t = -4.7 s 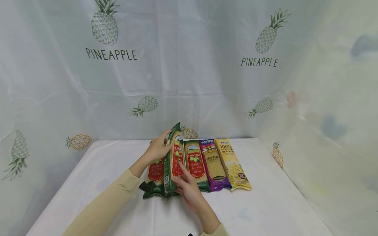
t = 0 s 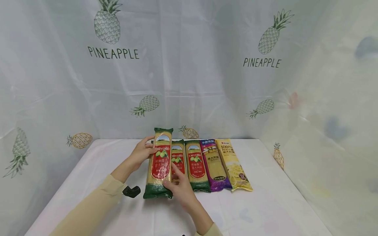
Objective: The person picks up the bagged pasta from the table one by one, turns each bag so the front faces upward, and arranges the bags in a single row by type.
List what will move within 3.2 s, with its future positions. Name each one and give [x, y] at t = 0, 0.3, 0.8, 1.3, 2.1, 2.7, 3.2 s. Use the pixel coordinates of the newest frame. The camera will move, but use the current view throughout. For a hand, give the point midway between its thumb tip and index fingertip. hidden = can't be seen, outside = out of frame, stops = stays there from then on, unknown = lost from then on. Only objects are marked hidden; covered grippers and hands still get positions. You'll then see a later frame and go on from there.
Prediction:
green and red Olivoila pasta bag: [160, 163] [154, 164] [143, 166] [137, 167] [135, 169] [135, 169] hidden
left hand: [155, 143] [149, 144] [139, 147] [133, 150] [131, 154] [132, 154] unknown
right hand: [166, 173] [160, 175] [147, 176] [139, 176] [137, 179] [136, 181] unknown

